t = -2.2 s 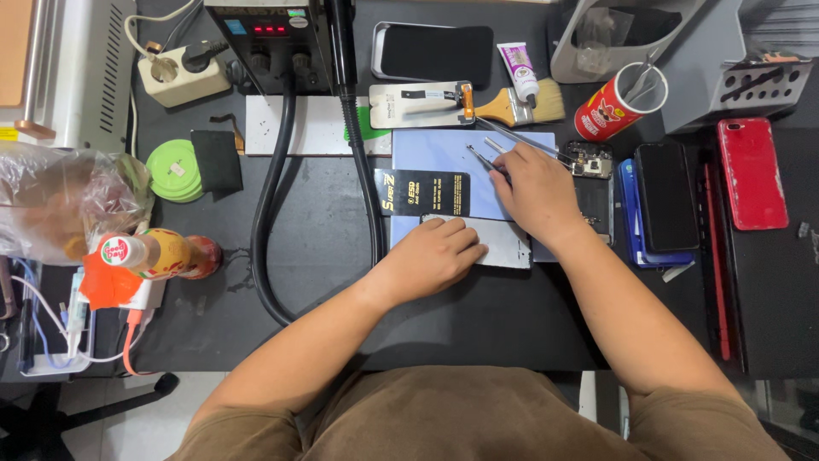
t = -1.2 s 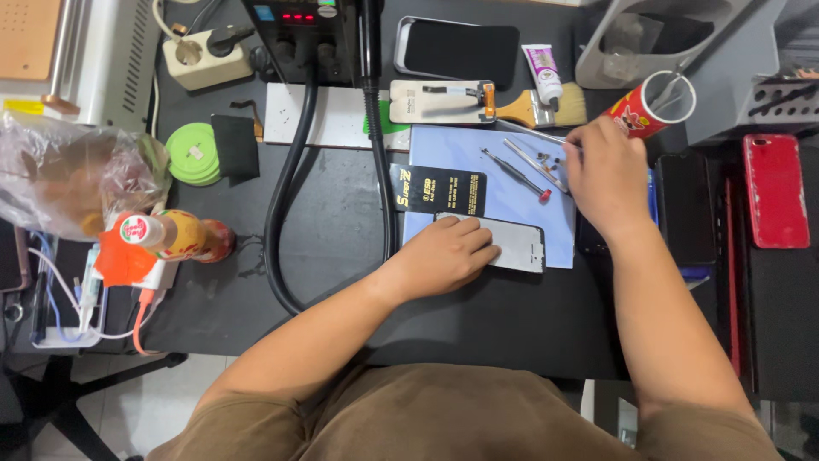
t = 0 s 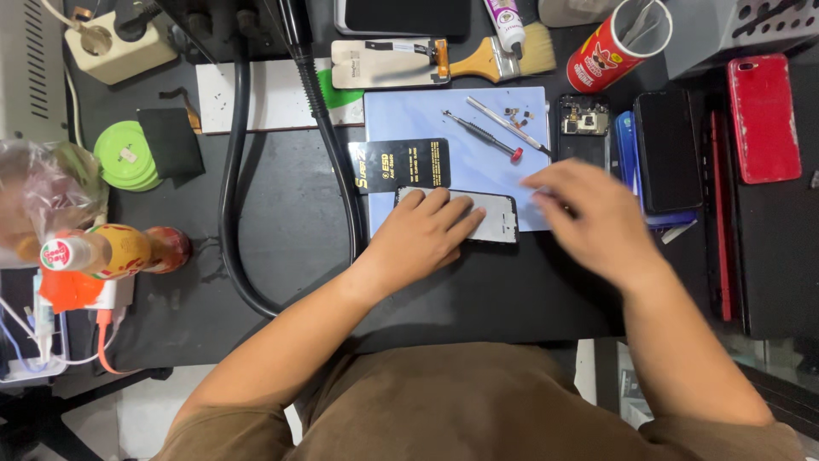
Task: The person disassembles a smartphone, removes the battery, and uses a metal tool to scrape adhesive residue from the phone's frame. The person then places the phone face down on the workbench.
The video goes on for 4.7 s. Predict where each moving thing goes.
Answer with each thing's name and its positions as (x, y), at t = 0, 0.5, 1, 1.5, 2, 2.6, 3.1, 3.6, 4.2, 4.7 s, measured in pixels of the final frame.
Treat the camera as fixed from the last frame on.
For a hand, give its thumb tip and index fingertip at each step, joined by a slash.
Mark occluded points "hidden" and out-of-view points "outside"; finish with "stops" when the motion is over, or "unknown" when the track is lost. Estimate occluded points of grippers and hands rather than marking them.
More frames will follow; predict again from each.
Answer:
metal tweezers: (558, 200) (576, 200) (587, 200) (590, 199) (593, 193) (583, 193) (570, 192) stops
left hand: (454, 250)/(481, 210) (457, 246)/(478, 206) (460, 242)/(479, 209) (458, 233)/(477, 209) (450, 233)/(477, 209) stops
right hand: (542, 197)/(536, 180) (537, 212)/(513, 196) (551, 211)/(524, 197) (554, 211)/(528, 199) (553, 208)/(527, 200) (543, 210)/(518, 200) (529, 209)/(503, 197) stops

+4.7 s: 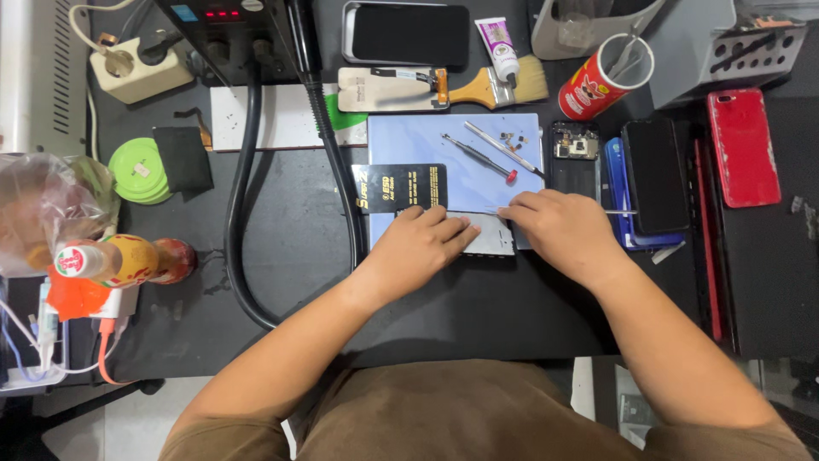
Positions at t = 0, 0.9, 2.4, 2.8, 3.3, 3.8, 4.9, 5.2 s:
phone frame with silver plate: (457, 232) (456, 231) (457, 231) (456, 231) (462, 235) (458, 209) (462, 133) (421, 155)
metal tweezers: (567, 211) (524, 200) (566, 217) (564, 217) (534, 200) (525, 206) stops
left hand: (449, 248)/(474, 226) (447, 249)/(472, 225) (454, 252)/(475, 226) (455, 252)/(475, 226) (448, 249)/(480, 227) (441, 234)/(468, 210) (442, 169)/(413, 111) (413, 133)/(443, 111)
right hand: (526, 224)/(505, 214) (478, 212)/(501, 188) (520, 228)/(504, 216) (519, 228)/(503, 216) (518, 213)/(498, 195) (502, 213)/(496, 200) (492, 173)/(483, 148) (514, 163)/(518, 150)

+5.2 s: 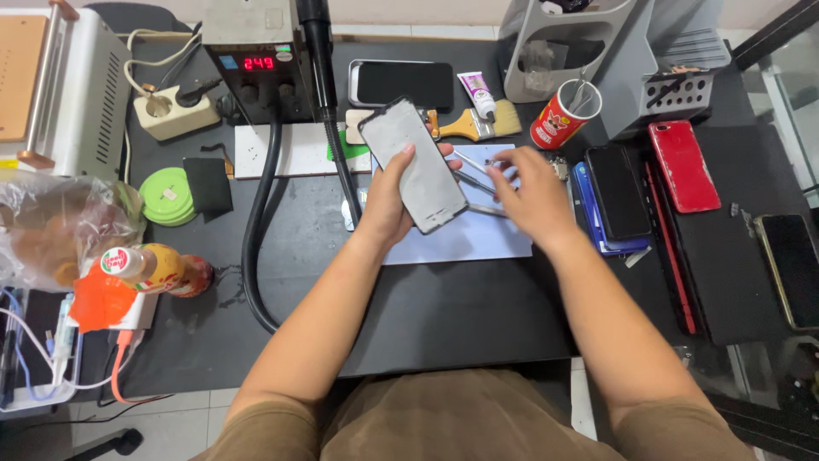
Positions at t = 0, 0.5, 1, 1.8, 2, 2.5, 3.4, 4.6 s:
phone frame with silver plate: (413, 165) (407, 166) (426, 177) (426, 170) (427, 172) (430, 176) (433, 179) (423, 176)
silver craft knife scraper: (479, 166) (519, 149) (489, 124) (501, 180) (488, 184) (466, 202) (462, 209) (494, 199)
left hand: (407, 144)/(431, 130) (364, 127)/(436, 128) (379, 127)/(461, 149) (393, 130)/(451, 143) (393, 133)/(450, 142) (401, 139)/(456, 148) (405, 141)/(460, 151) (391, 131)/(453, 138)
right hand: (492, 174)/(495, 165) (521, 162)/(525, 157) (471, 144)/(464, 153) (458, 161)/(462, 156) (447, 171)/(452, 161) (424, 181)/(430, 171) (427, 185)/(431, 178) (482, 185)/(477, 176)

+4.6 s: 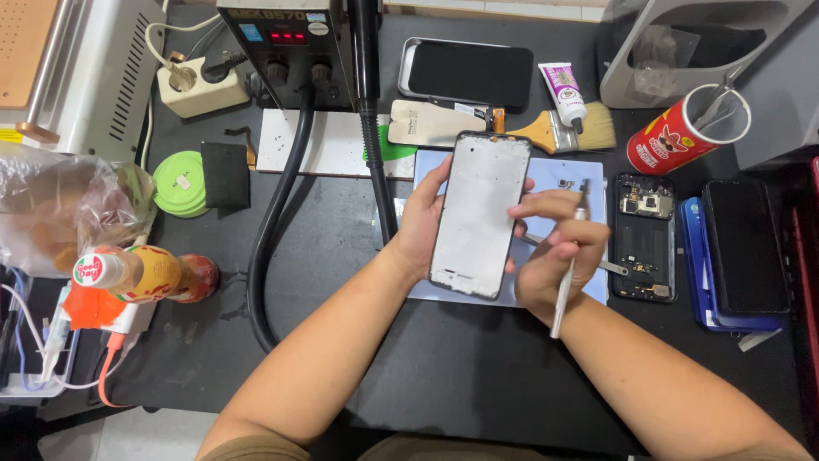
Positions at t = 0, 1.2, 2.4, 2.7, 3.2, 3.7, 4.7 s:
phone frame with silver plate: (480, 215) (482, 222) (466, 192) (506, 252) (477, 280) (470, 288) (468, 289)
silver craft knife scraper: (569, 262) (557, 277) (568, 202) (608, 230) (601, 282) (550, 287) (534, 286)
left hand: (448, 154)/(526, 173) (450, 157)/(524, 182) (457, 175)/(478, 146) (511, 280)/(509, 223) (482, 300)/(495, 281) (475, 315)/(491, 286) (472, 320)/(490, 286)
right hand: (558, 251)/(552, 231) (532, 274)/(544, 252) (539, 188)/(593, 134) (599, 262)/(662, 147) (594, 289)/(602, 257) (533, 292)/(519, 273) (520, 291)/(506, 270)

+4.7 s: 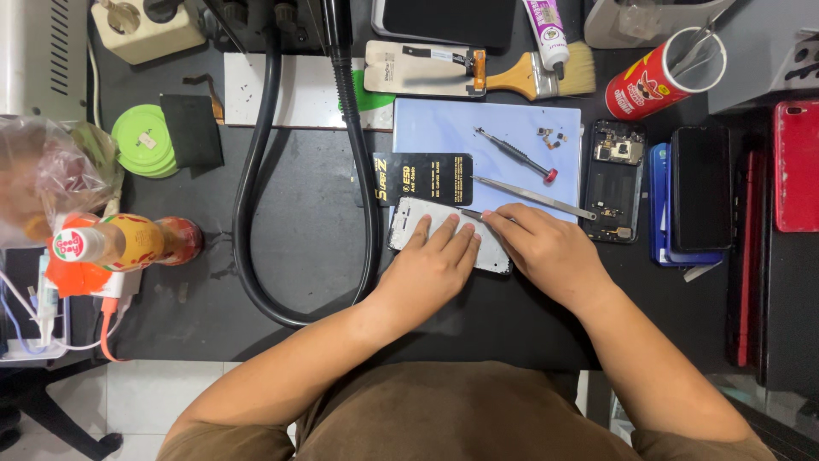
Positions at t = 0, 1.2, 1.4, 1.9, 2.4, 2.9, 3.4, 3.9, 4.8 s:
silver craft knife scraper: (514, 232) (514, 231) (516, 233) (512, 232) (520, 226) (511, 229) (502, 210) (505, 216) (512, 208)
right hand: (501, 237)/(488, 218) (497, 237)/(480, 217) (499, 238)/(485, 219) (497, 237)/(480, 216) (503, 231)/(486, 212) (476, 227)/(481, 208) (469, 213)/(477, 204) (470, 216)/(482, 207) (465, 215)/(490, 212)

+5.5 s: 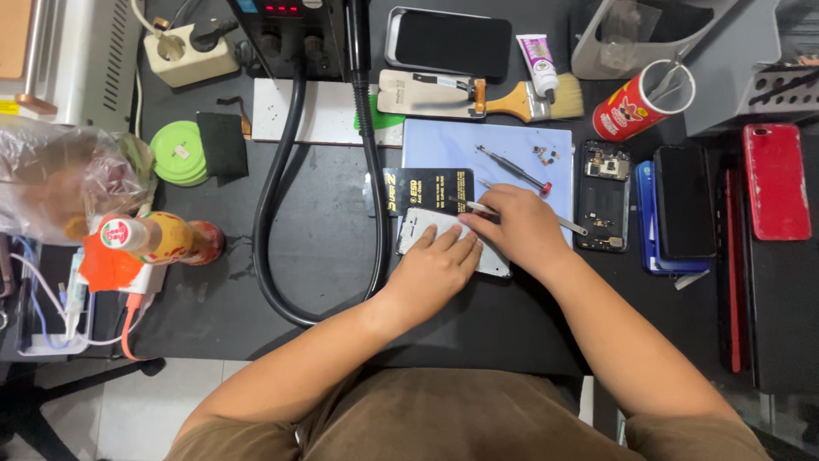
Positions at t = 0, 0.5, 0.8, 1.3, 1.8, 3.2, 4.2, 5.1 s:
silver craft knife scraper: (503, 215) (506, 216) (504, 215) (490, 222) (496, 223) (508, 238) stops
right hand: (465, 220)/(487, 216) (466, 220)/(490, 216) (464, 220)/(489, 218) (470, 226)/(474, 216) (475, 226)/(480, 217) (490, 243)/(478, 227) (490, 242)/(479, 227) (491, 235)/(477, 217)

